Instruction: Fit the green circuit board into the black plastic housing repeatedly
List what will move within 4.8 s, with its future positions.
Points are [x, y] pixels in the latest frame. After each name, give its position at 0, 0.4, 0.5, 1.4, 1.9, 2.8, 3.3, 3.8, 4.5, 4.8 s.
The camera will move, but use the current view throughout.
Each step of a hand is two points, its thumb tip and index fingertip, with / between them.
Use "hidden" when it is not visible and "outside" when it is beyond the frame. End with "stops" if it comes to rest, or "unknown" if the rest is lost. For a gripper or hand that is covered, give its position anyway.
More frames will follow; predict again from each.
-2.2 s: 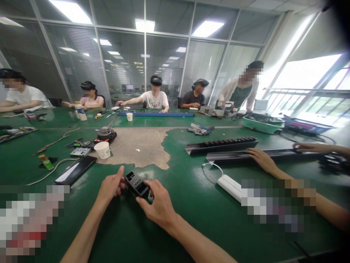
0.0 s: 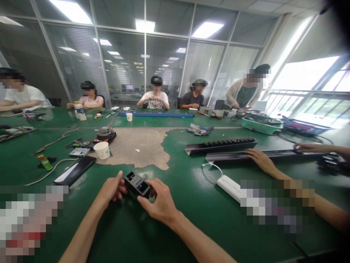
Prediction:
black plastic housing: [137, 186] [136, 187] [136, 188] [139, 191] [138, 191] [148, 180] [144, 178] [136, 187] [139, 192] [138, 191]
left hand: [124, 171]/[126, 185] [125, 171]/[126, 188] [125, 171]/[127, 188] [129, 176]/[128, 182] [129, 176]/[127, 184] [129, 176]/[127, 186] [127, 173]/[126, 186] [126, 171]/[127, 187] [130, 178]/[124, 190] [130, 178]/[124, 190]
right hand: [142, 198]/[145, 187] [139, 204]/[142, 188] [139, 204]/[142, 188] [141, 202]/[142, 187] [139, 203]/[142, 190] [151, 189]/[155, 174] [147, 187]/[149, 178] [141, 201]/[142, 187] [140, 203]/[143, 190] [140, 202]/[143, 193]

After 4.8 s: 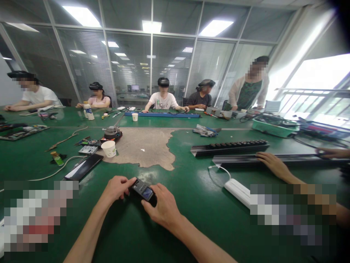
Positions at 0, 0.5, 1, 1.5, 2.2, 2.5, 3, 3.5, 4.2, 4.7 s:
black plastic housing: [144, 191] [144, 183] [154, 180] [153, 181] [143, 185] [143, 186] [143, 190] [144, 189] [155, 179] [152, 177]
left hand: [136, 177]/[130, 189] [131, 171]/[130, 184] [132, 173]/[130, 186] [134, 174]/[131, 186] [130, 171]/[132, 187] [131, 171]/[131, 186] [135, 177]/[129, 190] [132, 173]/[130, 185] stops
right hand: [146, 202]/[149, 193] [149, 193]/[150, 183] [158, 185]/[160, 175] [158, 187]/[159, 177] [149, 197]/[150, 183] [148, 199]/[149, 184] [145, 204]/[148, 188] [147, 200]/[148, 191] [159, 186]/[162, 174] [157, 184]/[158, 176]

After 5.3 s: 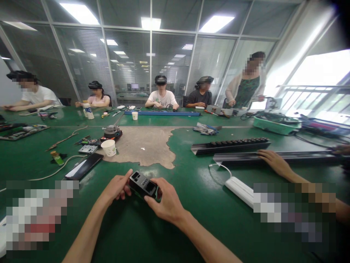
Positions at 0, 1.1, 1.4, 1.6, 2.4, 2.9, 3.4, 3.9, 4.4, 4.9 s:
black plastic housing: [143, 185] [144, 190] [145, 189] [145, 185] [155, 179] [152, 177] [143, 187] [145, 190] [145, 189] [156, 175]
left hand: [133, 171]/[133, 186] [135, 173]/[132, 178] [129, 169]/[130, 177] [128, 167]/[130, 178] [133, 173]/[133, 184] [135, 174]/[134, 188] stops
right hand: [149, 198]/[150, 184] [147, 202]/[149, 189] [148, 200]/[149, 188] [149, 195]/[150, 184] [157, 188]/[162, 172] [155, 185]/[156, 177] [149, 199]/[149, 186] [147, 204]/[149, 187] [149, 200]/[150, 189] [160, 182]/[162, 173]

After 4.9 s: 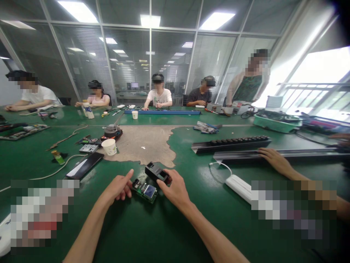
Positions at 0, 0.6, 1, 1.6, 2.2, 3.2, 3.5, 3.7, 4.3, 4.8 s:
black plastic housing: [157, 173] [156, 177] [149, 180] [144, 187] [143, 192] [157, 178] [156, 178] [155, 176] [143, 187] [142, 193]
green circuit board: [144, 190] [144, 190] [144, 190] [144, 190] [144, 190] [142, 196] [143, 196] [143, 196] [140, 200] [143, 195]
right hand: [161, 180]/[162, 171] [160, 185]/[162, 175] [154, 186]/[155, 178] [150, 198]/[150, 183] [143, 207]/[148, 194] [158, 187]/[163, 174] [160, 187]/[162, 177] [159, 184]/[161, 176] [148, 202]/[149, 183] [143, 210]/[149, 183]

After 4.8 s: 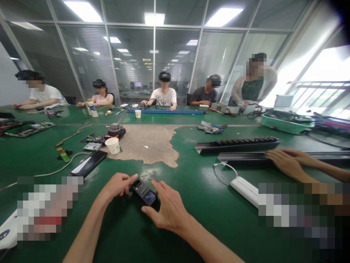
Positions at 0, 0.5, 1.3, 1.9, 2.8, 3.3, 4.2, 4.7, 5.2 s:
black plastic housing: [145, 193] [145, 192] [160, 176] [148, 183] [146, 195] [145, 196] [158, 175] [158, 179] [146, 187]
right hand: [146, 209]/[152, 183] [149, 202]/[151, 195] [161, 184]/[165, 173] [154, 195]/[155, 184] [146, 210]/[152, 189] [148, 208]/[150, 194] [162, 182]/[164, 174] [162, 186]/[164, 178] [153, 198]/[154, 189]

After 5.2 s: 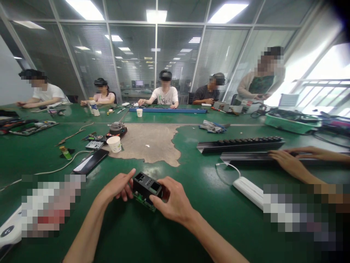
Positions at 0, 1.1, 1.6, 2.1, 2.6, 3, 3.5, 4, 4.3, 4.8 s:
black plastic housing: [148, 186] [147, 195] [159, 174] [160, 179] [159, 176] [151, 180] [144, 190] [147, 195] stops
left hand: [136, 170]/[135, 186] [136, 170]/[132, 185] [138, 173]/[133, 186] [141, 180]/[135, 188] [142, 181]/[137, 189] [141, 178]/[137, 188] [136, 170]/[136, 188] [138, 177]/[136, 188] [139, 180]/[136, 188] [139, 181]/[135, 186]
right hand: [154, 197]/[156, 189] [150, 208]/[153, 196] [162, 183]/[163, 175] [161, 188]/[165, 174] [162, 185]/[163, 178] [157, 190]/[157, 181] [152, 205]/[151, 189] [151, 210]/[152, 191] [152, 214]/[154, 198] [145, 211]/[150, 198]

